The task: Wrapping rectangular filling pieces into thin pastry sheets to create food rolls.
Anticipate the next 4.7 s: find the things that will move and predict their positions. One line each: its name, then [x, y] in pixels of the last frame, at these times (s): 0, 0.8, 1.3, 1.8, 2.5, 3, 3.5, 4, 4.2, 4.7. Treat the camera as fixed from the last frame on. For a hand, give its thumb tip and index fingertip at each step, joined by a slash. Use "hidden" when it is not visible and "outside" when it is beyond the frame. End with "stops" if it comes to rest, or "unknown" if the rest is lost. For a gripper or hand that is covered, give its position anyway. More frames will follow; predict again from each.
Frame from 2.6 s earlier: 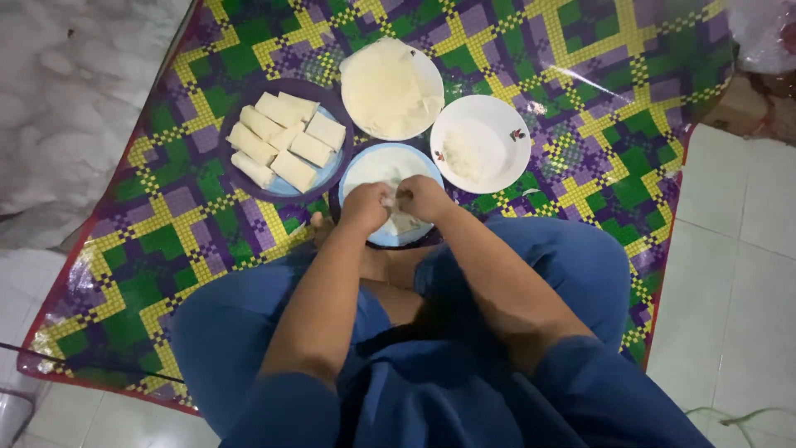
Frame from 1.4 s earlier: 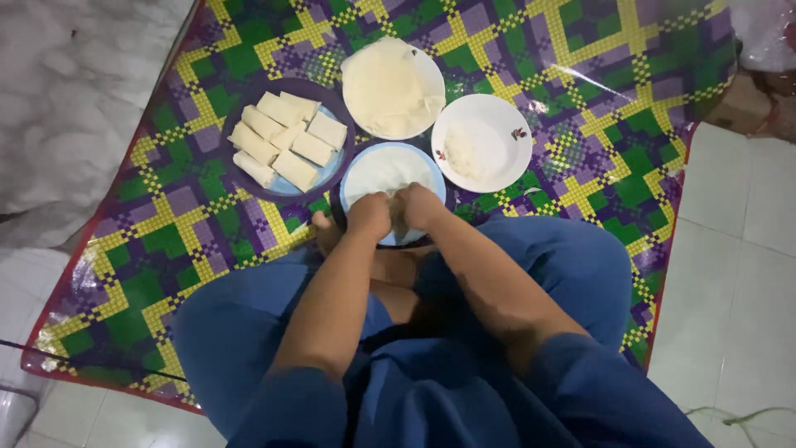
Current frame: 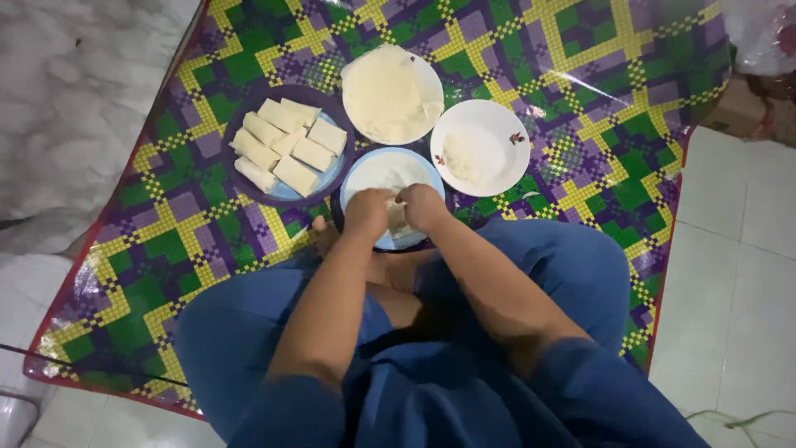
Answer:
thin pastry wrapper with filling: [393, 193] [393, 193] [393, 193] [393, 193] [393, 193] [387, 197] [378, 196] stops
left hand: [383, 203]/[391, 200] [382, 209]/[381, 205] [369, 203]/[370, 207] [374, 206]/[374, 213] [342, 209]/[340, 214] [350, 209]/[329, 203] [348, 204]/[330, 201] [343, 203]/[331, 201] [339, 203]/[329, 199] [347, 206]/[331, 203]
right hand: [404, 202]/[399, 201] [405, 211]/[403, 194] [410, 202]/[405, 197] [398, 201]/[407, 209] [427, 198]/[431, 194] [427, 198]/[434, 195] [390, 203]/[391, 199] [391, 201]/[389, 195] [390, 214]/[393, 214] [405, 195]/[402, 193]

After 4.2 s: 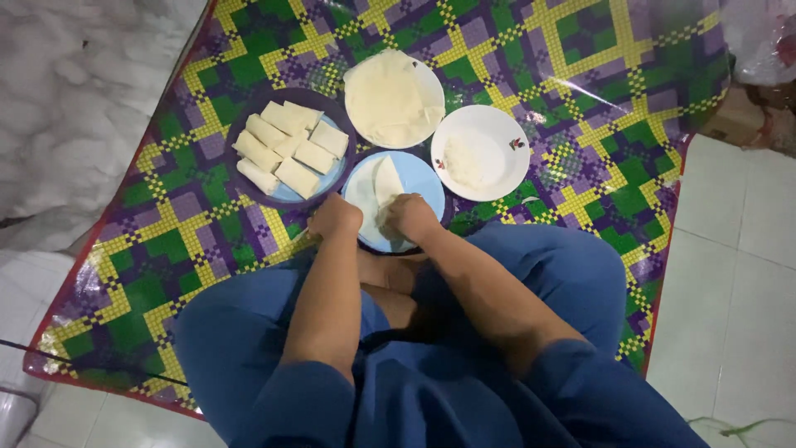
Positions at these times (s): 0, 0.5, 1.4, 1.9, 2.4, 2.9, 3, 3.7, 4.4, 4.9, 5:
left hand: [345, 207]/[335, 203] [353, 210]/[337, 207] [359, 205]/[349, 202] [396, 204]/[387, 193] [387, 212]/[382, 195] [393, 209]/[374, 198] [390, 209]/[372, 201] [384, 209]/[382, 193] [388, 214]/[384, 198] [384, 213]/[390, 208] [383, 213]/[389, 205]
right hand: [394, 218]/[397, 218] [410, 200]/[406, 197] [400, 183]/[402, 182] [406, 193]/[408, 194] [416, 186]/[408, 174] [410, 193]/[404, 177] [415, 198]/[418, 190] [411, 200]/[396, 192] [412, 206]/[399, 191] [417, 213]/[414, 207] [410, 211]/[412, 206]

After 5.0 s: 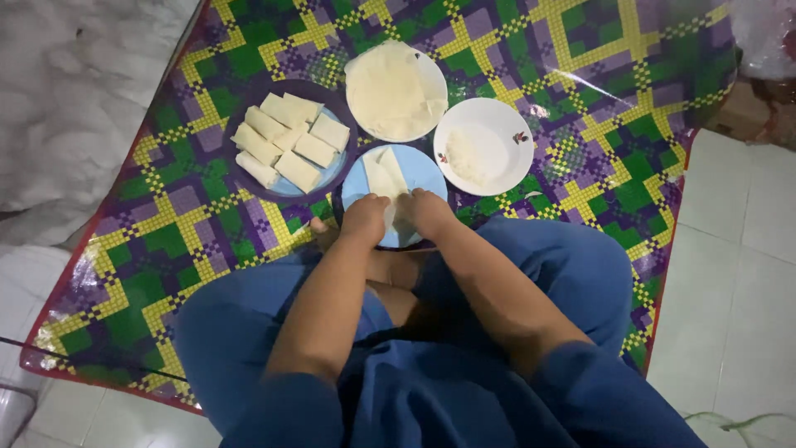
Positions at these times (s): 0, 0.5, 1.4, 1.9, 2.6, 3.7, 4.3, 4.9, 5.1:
left hand: [383, 211]/[389, 203] [381, 218]/[388, 209] [386, 202]/[375, 190] [400, 222]/[391, 194] [392, 207]/[383, 193] [382, 212]/[383, 203] [381, 212]/[384, 206] [393, 204]/[384, 196] [385, 193]/[376, 188]
right hand: [410, 210]/[412, 205] [402, 209]/[399, 199] [412, 194]/[415, 188] [412, 196]/[408, 192] [408, 198]/[412, 188] [410, 211]/[401, 188] [409, 214]/[403, 199] [401, 194]/[404, 184] [408, 182]/[405, 172]

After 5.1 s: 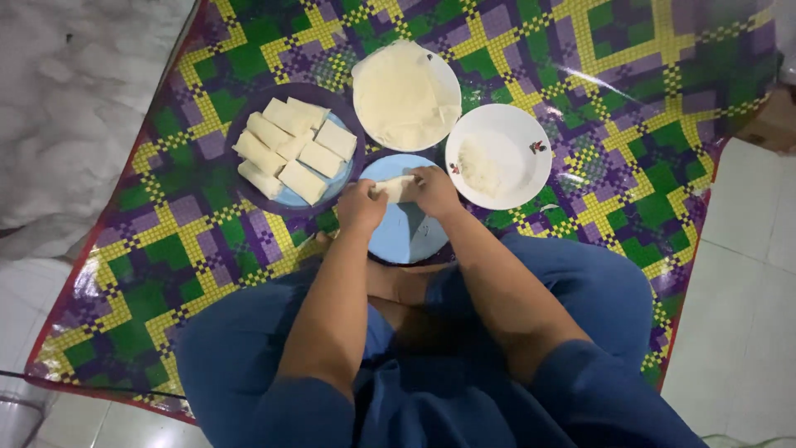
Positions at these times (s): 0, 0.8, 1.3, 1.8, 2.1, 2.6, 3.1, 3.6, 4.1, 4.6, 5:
thin pastry wrapper with filling: [397, 189] [398, 203] [397, 208] [383, 222] [333, 188] [301, 160] [311, 146] [299, 167] stops
left hand: [386, 195]/[377, 188] [387, 202]/[383, 198] [398, 187]/[387, 197] [391, 188]/[371, 187] [333, 167]/[326, 163] [301, 164]/[289, 158] [315, 152]/[322, 150] [397, 213]/[366, 187] [387, 212]/[370, 182] [369, 223]/[364, 221] [383, 216]/[374, 210]
right hand: [411, 183]/[408, 172] [416, 198]/[409, 180] [409, 193]/[411, 172] [388, 212]/[386, 196] [350, 185]/[351, 169] [326, 165]/[331, 153] [351, 156]/[352, 148] [429, 209]/[430, 183] [422, 205]/[422, 177] [428, 216]/[426, 216] [419, 211]/[420, 209]

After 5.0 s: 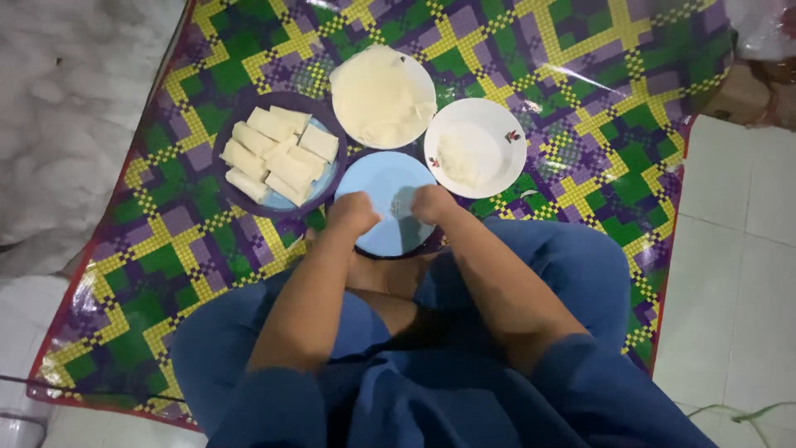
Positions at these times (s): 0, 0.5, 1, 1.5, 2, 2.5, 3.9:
left hand: [377, 215]/[369, 210] [366, 205]/[359, 195] [376, 201]/[366, 177] [384, 203]/[378, 178] [364, 206]/[361, 192] [386, 216]/[382, 187] [377, 241]/[370, 210]
right hand: [413, 210]/[414, 209] [411, 208]/[413, 182] [406, 211]/[400, 177] [399, 205]/[393, 182] [389, 191]/[389, 160] [407, 214]/[411, 218] [405, 220]/[400, 207]

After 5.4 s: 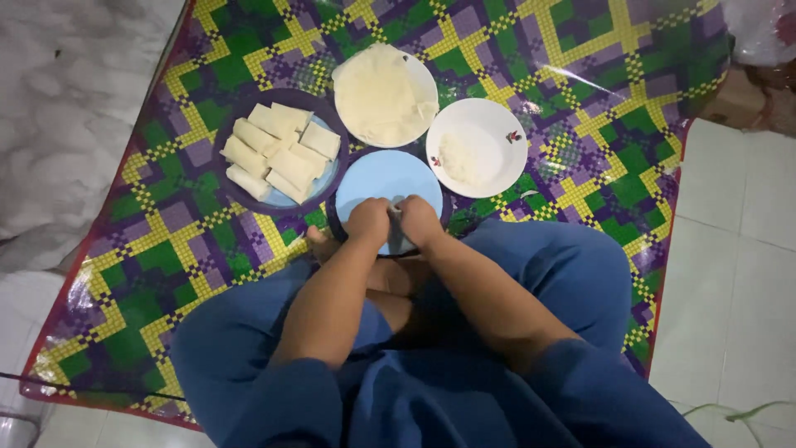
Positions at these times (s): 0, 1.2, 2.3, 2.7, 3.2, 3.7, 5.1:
left hand: [385, 212]/[383, 215] [374, 213]/[377, 194] [382, 209]/[384, 218] [384, 203]/[387, 211] [465, 141]/[464, 146] [406, 159]/[411, 155] [382, 223]/[384, 204]
right hand: [403, 210]/[397, 209] [407, 219]/[403, 218] [399, 214]/[400, 218] [399, 206]/[399, 211] [476, 150]/[477, 146] [430, 172]/[424, 166] [403, 209]/[394, 198]

